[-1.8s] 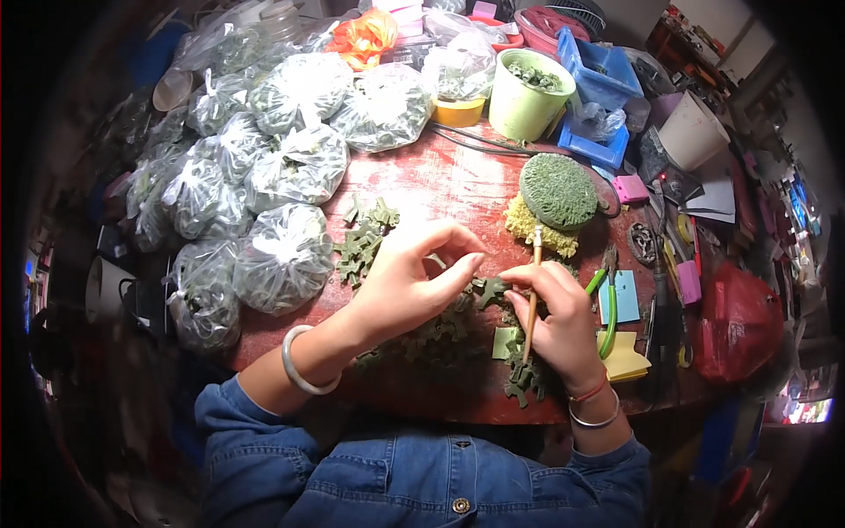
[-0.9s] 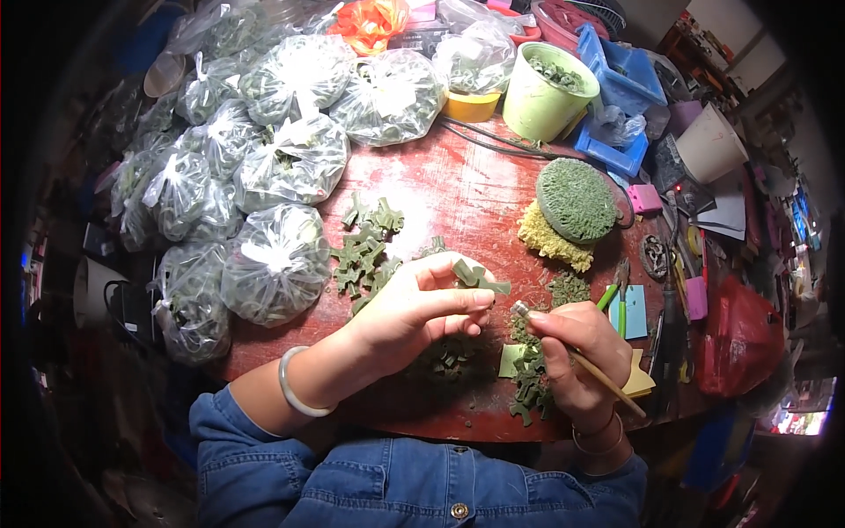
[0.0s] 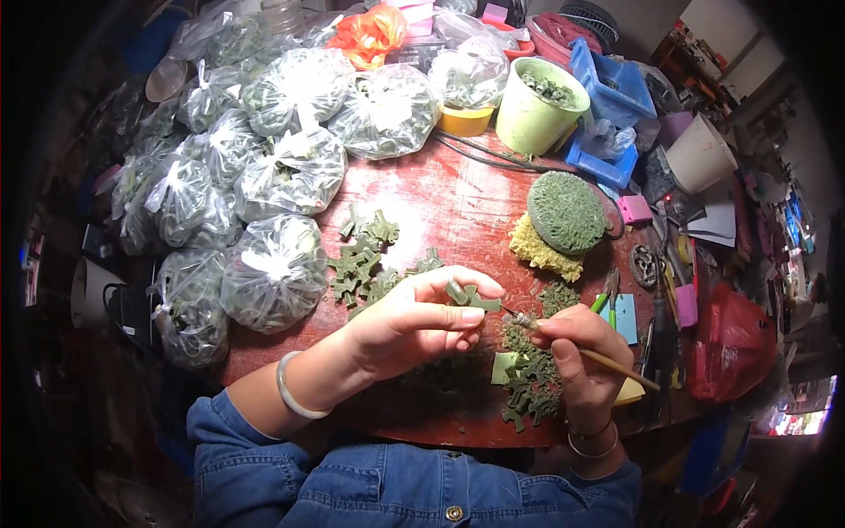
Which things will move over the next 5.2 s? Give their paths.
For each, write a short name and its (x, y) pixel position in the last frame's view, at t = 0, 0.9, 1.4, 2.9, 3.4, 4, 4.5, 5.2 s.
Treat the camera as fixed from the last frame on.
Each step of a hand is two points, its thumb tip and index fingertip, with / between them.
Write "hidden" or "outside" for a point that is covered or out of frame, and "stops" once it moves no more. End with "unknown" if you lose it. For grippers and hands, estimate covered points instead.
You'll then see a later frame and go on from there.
wooden-handled craft knife: (581, 350) (570, 357) (562, 366) (591, 340) (585, 342) (584, 357) (584, 355) (571, 366)
green branched plastic piece: (471, 298) (484, 309) (486, 313) (485, 314) (490, 315) (489, 313) (490, 315) (483, 311)
left hand: (475, 316)/(493, 291) (488, 325)/(503, 304) (486, 330)/(503, 308) (492, 335)/(510, 310) (488, 329)/(509, 301) (482, 327)/(504, 298) (484, 330)/(506, 301) (478, 328)/(484, 302)
right hand: (551, 339)/(545, 324) (534, 343)/(533, 325) (529, 345)/(527, 327) (555, 330)/(548, 317) (555, 332)/(546, 319) (545, 339)/(545, 326) stops

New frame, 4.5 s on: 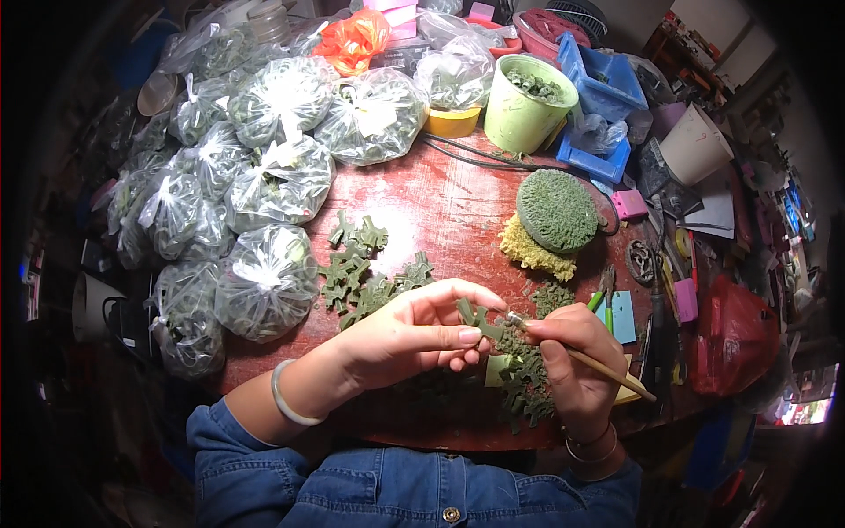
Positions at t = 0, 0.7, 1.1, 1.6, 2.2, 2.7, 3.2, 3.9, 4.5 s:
wooden-handled craft knife: (577, 356) (563, 368) (536, 385) (572, 365) (560, 366) (555, 371) (561, 369) (573, 361) (570, 359)
green branched plastic piece: (479, 318) (473, 314) (469, 313) (470, 301) (471, 296) stops
left hand: (473, 334)/(496, 304) (469, 331)/(474, 305) (466, 330)/(469, 308) (473, 320)/(480, 285) (469, 311)/(479, 286) unknown
right hand: (536, 343)/(534, 328) (534, 347)/(534, 327) (506, 366)/(507, 337) (536, 349)/(531, 327) (528, 346)/(530, 321) (524, 352)/(523, 326) (528, 355)/(524, 330) (540, 339)/(531, 326) (539, 339)/(530, 326)

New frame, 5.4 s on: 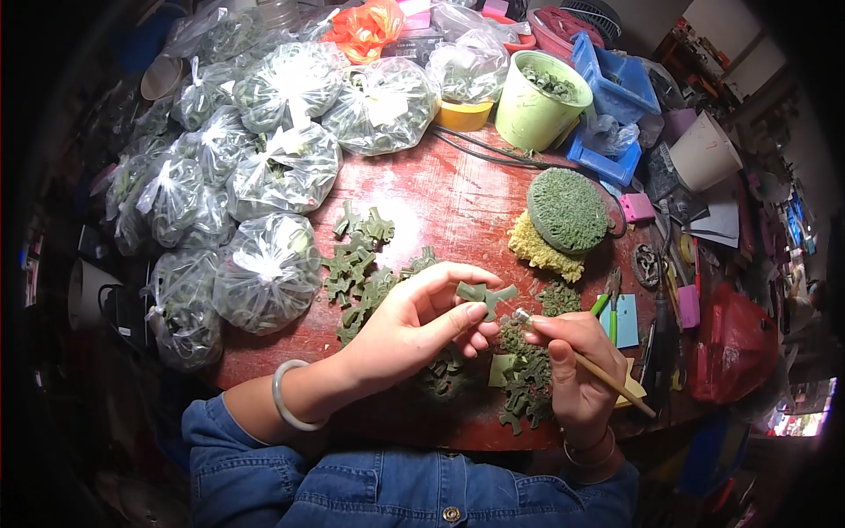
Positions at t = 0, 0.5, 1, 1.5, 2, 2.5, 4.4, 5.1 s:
wooden-handled craft knife: (581, 360) (573, 370) (592, 360) (592, 359) (585, 366) (577, 370) (547, 385) (593, 356)
left hand: (479, 311)/(497, 281) (480, 308)/(497, 279) (479, 307)/(495, 280) (468, 300)/(488, 285) (477, 306)/(496, 282) (471, 306)/(499, 285) (468, 296)/(485, 271) (480, 318)/(496, 290)
right hand: (548, 340)/(539, 325) (543, 345)/(540, 324) (559, 337)/(556, 314) (557, 335)/(557, 312) (543, 354)/(537, 330) (538, 363)/(535, 333) (513, 369)/(510, 346) (566, 335)/(557, 322)

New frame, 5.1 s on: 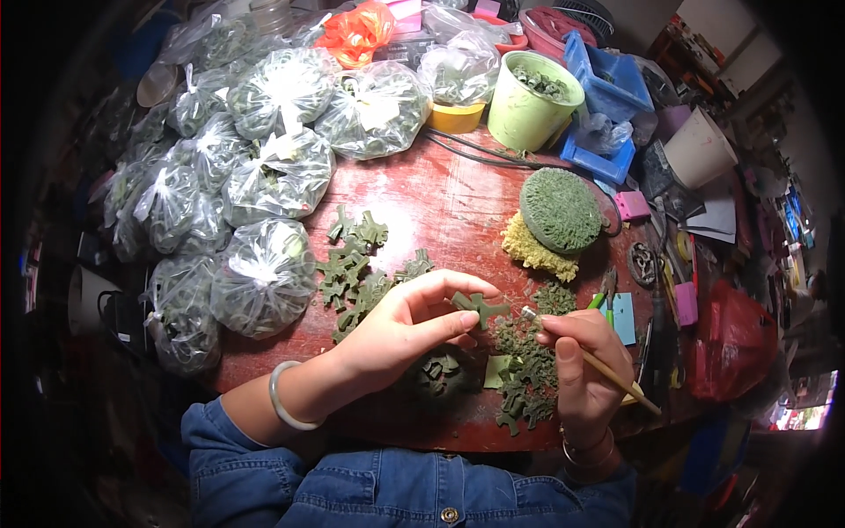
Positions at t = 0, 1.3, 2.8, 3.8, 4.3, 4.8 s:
wooden-handled craft knife: (588, 356) (580, 356) (583, 355) (592, 365) (554, 384) (541, 388)
green branched plastic piece: (481, 309) (482, 318) (493, 339) (481, 300) stops
left hand: (474, 319)/(490, 291) (472, 323)/(490, 304) (482, 353)/(495, 325) (472, 317)/(490, 298) (466, 311)/(472, 302) (470, 310)/(468, 310)
right hand: (560, 336)/(551, 323) (546, 339)/(537, 328) (546, 341)/(539, 334) (558, 345)/(559, 326) (523, 361)/(526, 339) (512, 364)/(514, 340)

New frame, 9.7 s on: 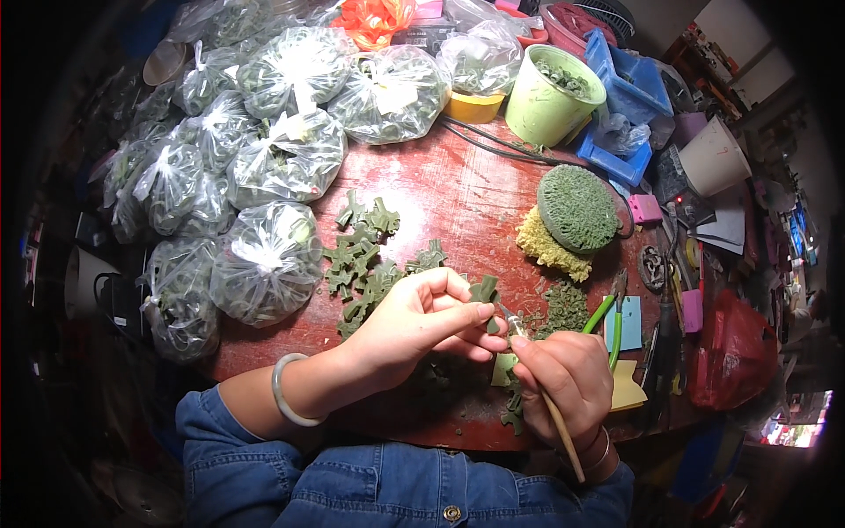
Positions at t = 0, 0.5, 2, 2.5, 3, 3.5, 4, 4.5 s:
wooden-handled craft knife: (544, 391) (548, 389) (601, 343) (602, 323) (569, 348) (538, 365) (507, 336) (595, 332)
green branched plastic piece: (486, 297) (485, 297) (489, 305) (505, 320) (512, 320) (500, 320) hidden hidden
green branched plastic piece: hidden hidden hidden hidden hidden hidden (478, 307) (502, 322)
left hand: (482, 307)/(476, 306) (481, 307)/(474, 306) (484, 319)/(487, 304) (493, 334)/(494, 323) (494, 319)/(506, 295) (482, 303)/(494, 302) (473, 275)/(463, 284) (491, 338)/(497, 316)
right hand: (514, 365)/(519, 340) (516, 366)/(523, 342) (580, 325)/(567, 313) (595, 310)/(570, 311) (530, 340)/(545, 316) (514, 350)/(522, 337) (499, 328)/(497, 307) (617, 322)/(560, 300)

